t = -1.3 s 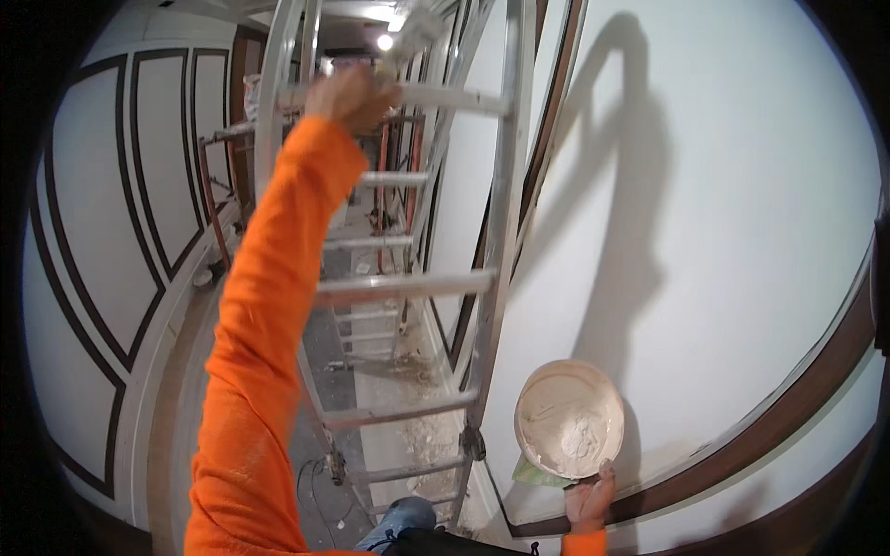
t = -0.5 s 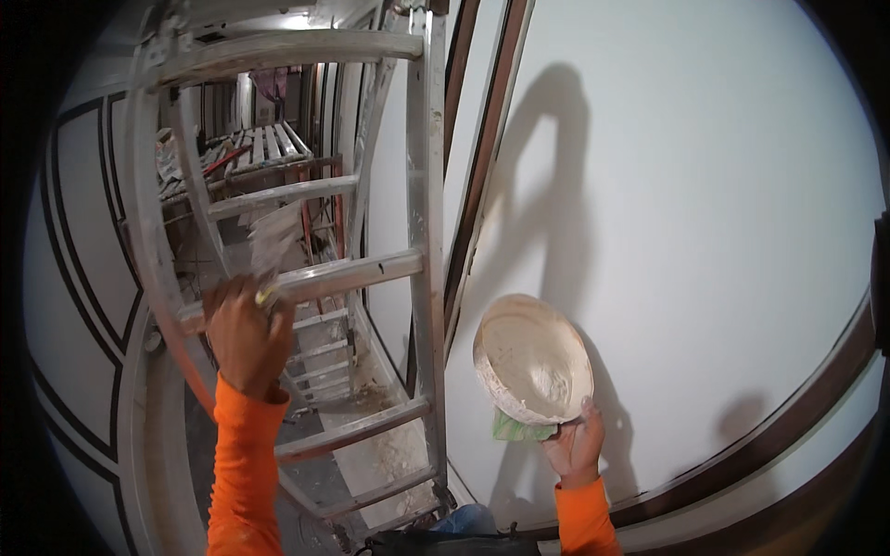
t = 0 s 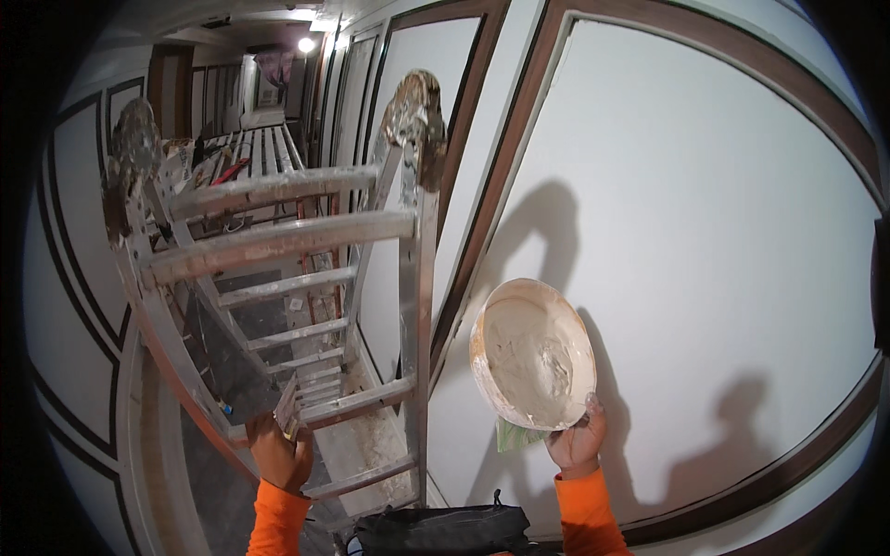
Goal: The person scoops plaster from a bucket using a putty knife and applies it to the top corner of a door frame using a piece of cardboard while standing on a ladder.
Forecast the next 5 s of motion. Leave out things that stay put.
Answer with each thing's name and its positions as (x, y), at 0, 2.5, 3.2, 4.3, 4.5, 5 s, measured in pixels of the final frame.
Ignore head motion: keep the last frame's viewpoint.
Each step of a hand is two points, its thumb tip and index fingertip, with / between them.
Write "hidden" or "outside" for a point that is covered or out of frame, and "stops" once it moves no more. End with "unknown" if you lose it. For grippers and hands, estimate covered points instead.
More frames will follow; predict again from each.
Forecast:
round beige plaster bowl: (533, 354) (649, 316) (578, 302) (288, 222) (294, 223) (286, 225)
putty knife with grey and yellow handle: (286, 421) hidden (477, 87) (264, 123) (260, 120) (207, 113)
green and white cardboard piece: (519, 435) (621, 401) (549, 392) (352, 264) (360, 263) (351, 266)
right hand: (592, 397)/(569, 375) (688, 366)/(671, 347) (636, 358)/(615, 336) (352, 154)/(331, 207) (359, 154)/(341, 203) (351, 151)/(340, 193)

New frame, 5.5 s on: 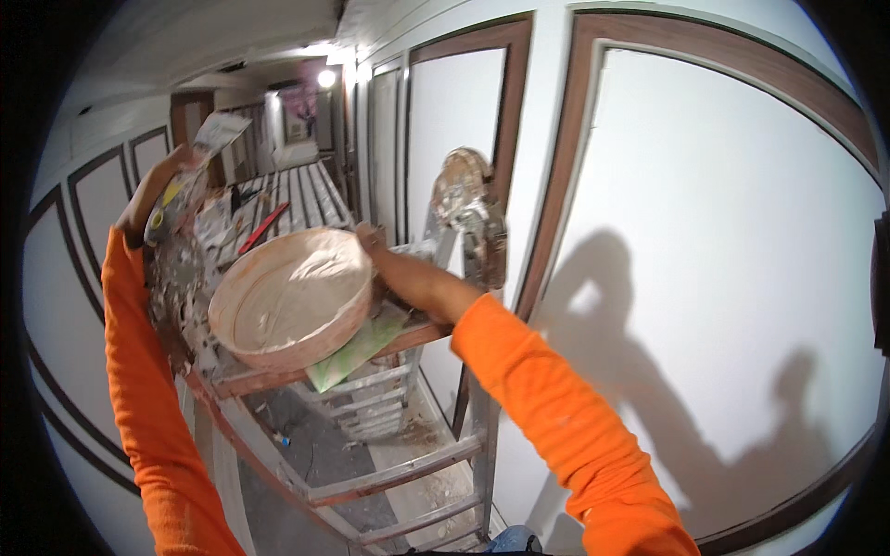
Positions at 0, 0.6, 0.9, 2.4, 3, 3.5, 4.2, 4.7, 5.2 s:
round beige plaster bowl: (291, 297) (295, 307) (300, 308) (280, 272) (280, 272) (280, 272) (274, 274) (284, 283) (285, 280)
putty knife with grey and yellow handle: (186, 178) (186, 208) (205, 216) (203, 156) (229, 96) (327, 40) (274, 187) (257, 211) (324, 185)
green and white cardboard piece: (357, 349) (356, 369) (368, 373) (374, 96) (262, 53) (225, 107) (292, 222) (309, 228) (309, 232)
left hand: (190, 150)/(204, 171) (173, 218)/(188, 225) (194, 218)/(201, 229) (202, 146)/(215, 188) (220, 73)/(273, 84) (226, 115)/(245, 119) (282, 232)/(281, 266) (287, 258)/(295, 275) (293, 255)/(290, 280)
right hand: (365, 228)/(355, 263) (366, 247)/(364, 294) (372, 252)/(370, 308) (410, 81)/(421, 112) (267, 72)/(271, 91) (340, 45)/(354, 57) (277, 200)/(275, 186) (281, 210)/(263, 204) (332, 172)/(340, 168)

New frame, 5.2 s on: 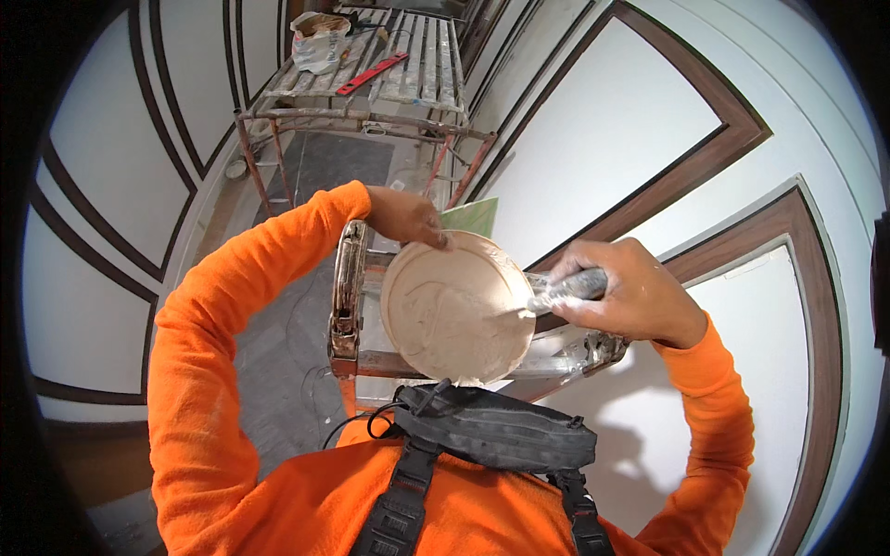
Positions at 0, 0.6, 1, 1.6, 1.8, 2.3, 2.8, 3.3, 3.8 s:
round beige plaster bowl: (458, 307) (453, 308) (456, 309) (454, 301) (454, 288) (453, 273) (450, 248) (453, 246) (445, 244)
putty knife with grey and yellow handle: (548, 297) (501, 331) (466, 260) (443, 304) (478, 309) (460, 349) (456, 264) (485, 231) (489, 248)
green and white cardboard piece: (470, 218) (458, 217) (462, 211) (466, 211) (456, 198) (466, 181) (472, 159) (466, 157) (439, 158)
left hand: (451, 244)/(428, 245) (458, 237)/(429, 248) (460, 223)/(437, 242) (458, 226)/(441, 237) (457, 210)/(441, 226) (468, 194)/(429, 207) (475, 175)/(437, 181) (461, 172)/(427, 182) (437, 179)/(426, 183)
right hand: (564, 304)/(565, 282) (503, 356)/(503, 331) (446, 282)/(453, 270) (435, 328)/(436, 306) (465, 339)/(461, 311) (483, 384)/(474, 374) (462, 301)/(449, 267) (487, 261)/(484, 236) (491, 267)/(490, 248)

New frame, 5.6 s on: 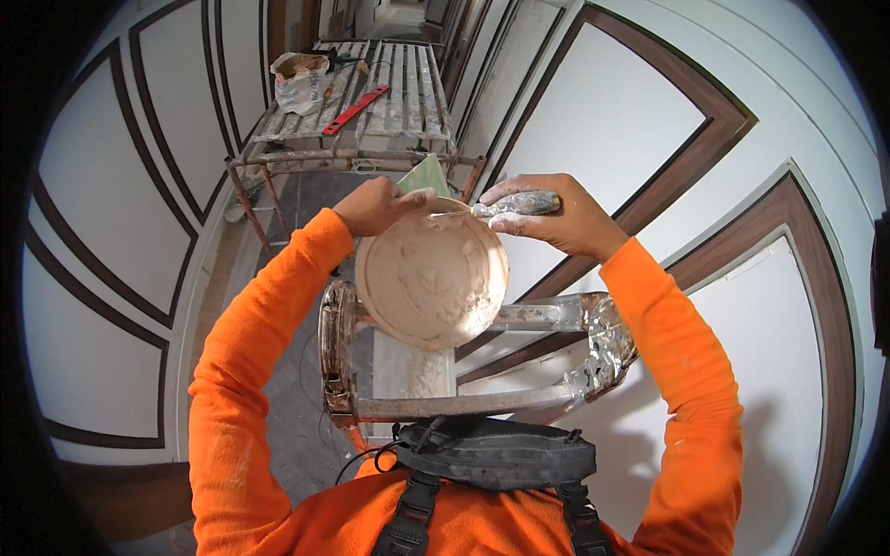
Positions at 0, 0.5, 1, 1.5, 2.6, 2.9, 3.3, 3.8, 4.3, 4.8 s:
putty knife with grey and yellow handle: (487, 210) (532, 279) (482, 260) (454, 233) (460, 261) (414, 286) (468, 301) (372, 340) (481, 323) (445, 334)
green and white cardboard piece: (424, 179) (400, 180) (388, 201) (390, 196) (404, 192) (426, 192) (435, 193) (435, 187) (428, 191) (447, 196)
left hand: (429, 196)/(394, 220) (408, 192)/(383, 222) (395, 213)/(393, 220) (398, 215)/(396, 215) (414, 206)/(386, 230) (430, 210)/(398, 228) (440, 212)/(408, 225) (432, 210)/(420, 215) (437, 202)/(402, 220) (441, 207)/(406, 220)
right hand: (501, 231)/(495, 207) (543, 267)/(539, 277) (481, 258)/(484, 261) (442, 256)/(452, 241) (459, 277)/(458, 256) (421, 308)/(412, 287) (474, 321)/(464, 305) (391, 331)/(391, 323) (510, 337)/(484, 338) (494, 353)/(460, 359)

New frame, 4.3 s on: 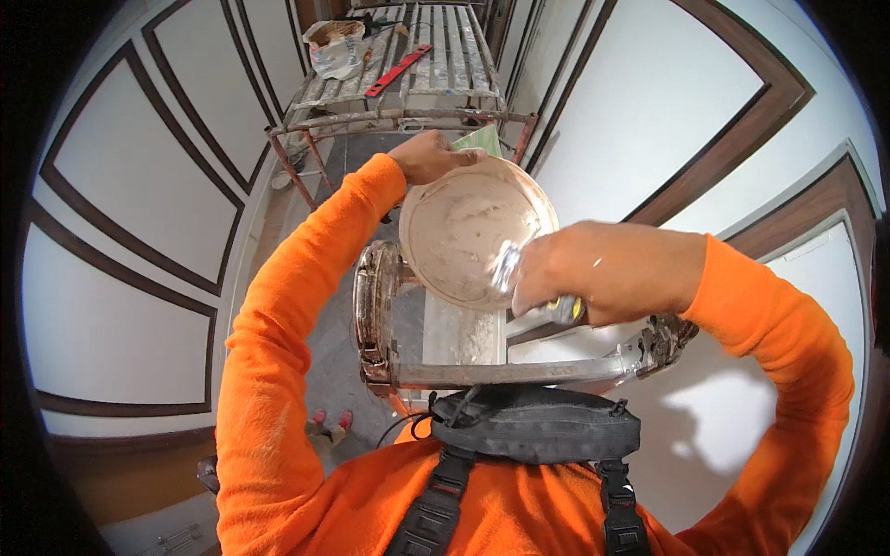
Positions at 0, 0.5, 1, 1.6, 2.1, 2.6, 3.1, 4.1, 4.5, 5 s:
putty knife with grey and yellow handle: (533, 286) (493, 296) (542, 214) (512, 184) (493, 184) (531, 271) (537, 249) (527, 182) (550, 235) (559, 261)
green and white cardboard piece: (477, 143) (497, 150) (491, 147) (461, 146) (467, 140) (463, 137) (457, 139) (489, 145) (472, 140) (447, 129)
left hand: (486, 154)/(450, 175) (491, 160)/(455, 175) (492, 159)/(459, 172) (466, 167)/(448, 170) (466, 163)/(470, 163) (475, 151)/(455, 175) (471, 156)/(446, 170) (492, 157)/(462, 178) (480, 156)/(444, 182) (462, 143)/(432, 173)
right hand: (564, 303)/(535, 303) (546, 320)/(508, 325) (563, 235)/(542, 220) (500, 209)/(504, 196) (484, 212)/(484, 194) (541, 289)/(527, 270) (545, 272)/(531, 245) (551, 211)/(527, 194) (565, 253)/(552, 230) (567, 275)/(568, 258)

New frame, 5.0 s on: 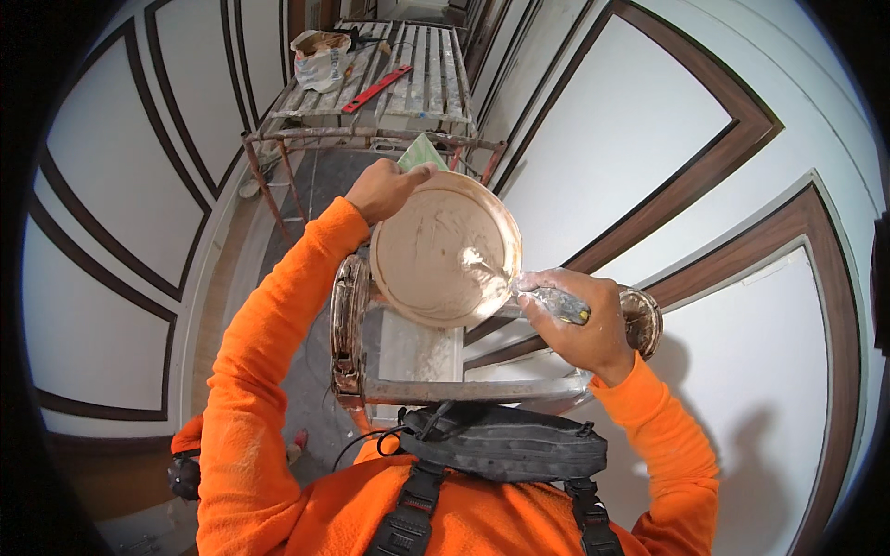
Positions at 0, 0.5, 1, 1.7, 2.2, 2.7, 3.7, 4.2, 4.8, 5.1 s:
round beige plaster bowl: (445, 250) (447, 248) (450, 249) (453, 252) (458, 251) (454, 248) (456, 237) (455, 213) (435, 214) (433, 216)
putty knife with grey and yellow handle: (521, 288) (485, 260) (469, 275) (485, 207) (467, 183) (491, 246) (510, 299) (532, 232) (512, 270) (485, 279)
green and white cardboard piece: (421, 156) (429, 155) (424, 162) (415, 161) (418, 162) (414, 161) (412, 148) (398, 134) (393, 123) (375, 135)
left hand: (435, 171)/(403, 197) (435, 173)/(425, 185) (436, 179)/(413, 195) (427, 176)/(399, 213) (424, 177)/(405, 210) (426, 174)/(403, 208) (425, 164)/(425, 187) (426, 145)/(419, 170) (405, 135)/(404, 162) (398, 138)/(403, 164)
right hand: (528, 301)/(530, 284) (490, 287)/(481, 261) (479, 301)/(468, 278) (479, 232)/(479, 217) (450, 201)/(455, 194) (497, 260)/(487, 245) (509, 316)/(512, 296) (539, 232)/(541, 223) (518, 290)/(520, 273) (502, 280)/(501, 275)

